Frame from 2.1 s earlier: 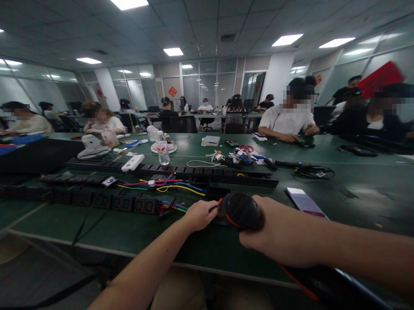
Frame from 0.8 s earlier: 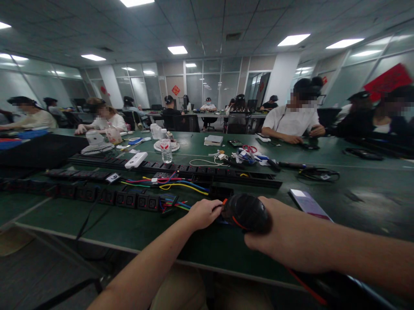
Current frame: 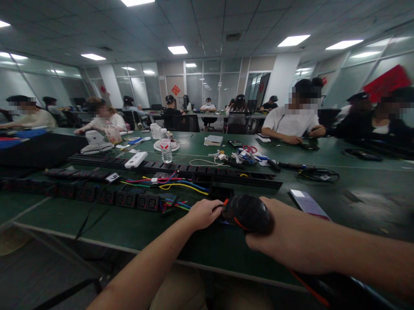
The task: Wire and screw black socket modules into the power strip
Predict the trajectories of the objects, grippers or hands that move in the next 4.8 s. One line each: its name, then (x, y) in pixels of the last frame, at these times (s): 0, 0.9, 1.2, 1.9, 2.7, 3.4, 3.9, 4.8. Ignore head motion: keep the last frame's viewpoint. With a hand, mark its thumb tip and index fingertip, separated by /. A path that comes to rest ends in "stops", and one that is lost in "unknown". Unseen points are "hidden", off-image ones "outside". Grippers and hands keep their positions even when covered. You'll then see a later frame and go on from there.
black and orange cordless drill: (249, 214) (242, 219) (239, 211) stops
right hand: (255, 240)/(242, 232) (251, 238)/(243, 238) (248, 236)/(242, 236) (246, 234)/(232, 227) stops

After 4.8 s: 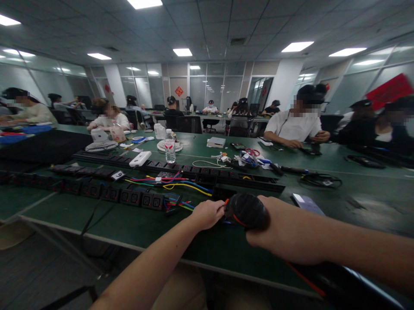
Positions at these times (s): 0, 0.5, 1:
black and orange cordless drill: (246, 212) (246, 214) (242, 233)
right hand: (255, 236)/(241, 229) (257, 238)/(248, 236) (255, 248)/(252, 253)

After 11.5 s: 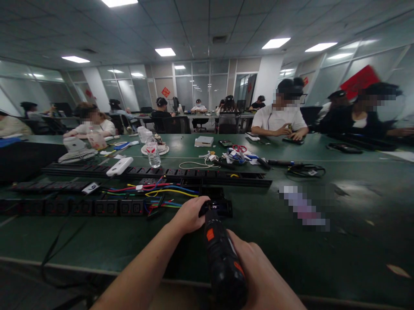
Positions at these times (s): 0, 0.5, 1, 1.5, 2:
right hand: (222, 288)/(213, 250) (223, 292)/(214, 248) (225, 290)/(215, 248) (224, 285)/(213, 248) (224, 276)/(214, 249)

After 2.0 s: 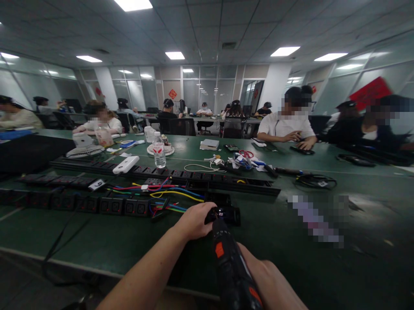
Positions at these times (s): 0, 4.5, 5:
black and orange cordless drill: (232, 267) hidden (241, 267)

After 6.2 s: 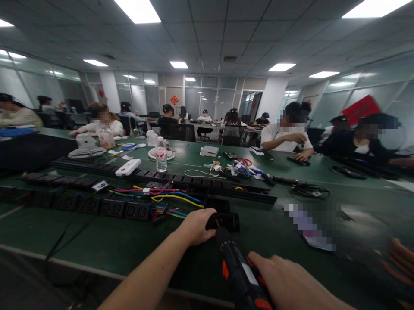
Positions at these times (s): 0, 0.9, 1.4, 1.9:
black and orange cordless drill: (239, 272) (235, 264) (235, 264) hidden
right hand: (271, 309)/(249, 271) (257, 303)/(245, 275) (259, 303)/(242, 274) unknown

